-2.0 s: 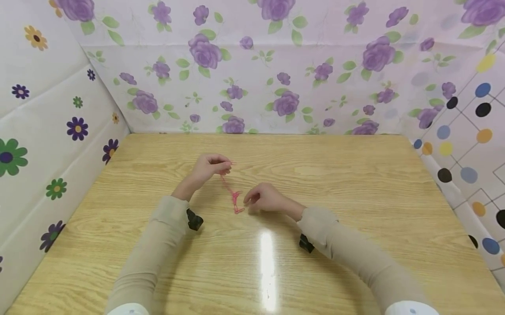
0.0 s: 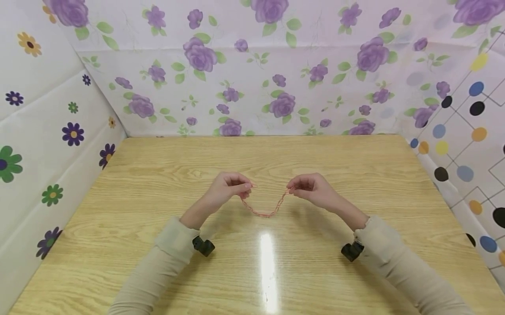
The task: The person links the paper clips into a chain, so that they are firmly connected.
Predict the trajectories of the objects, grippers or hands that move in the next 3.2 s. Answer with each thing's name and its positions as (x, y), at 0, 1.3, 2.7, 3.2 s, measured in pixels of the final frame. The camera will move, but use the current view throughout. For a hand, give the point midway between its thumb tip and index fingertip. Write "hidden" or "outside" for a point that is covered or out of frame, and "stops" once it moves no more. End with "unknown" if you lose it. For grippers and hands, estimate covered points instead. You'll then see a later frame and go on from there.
pink paper clip chain: (263, 214) (271, 212) (275, 212) (275, 213)
left hand: (249, 186) (270, 190) stops
right hand: (286, 189) (280, 184) (277, 186) (274, 194)

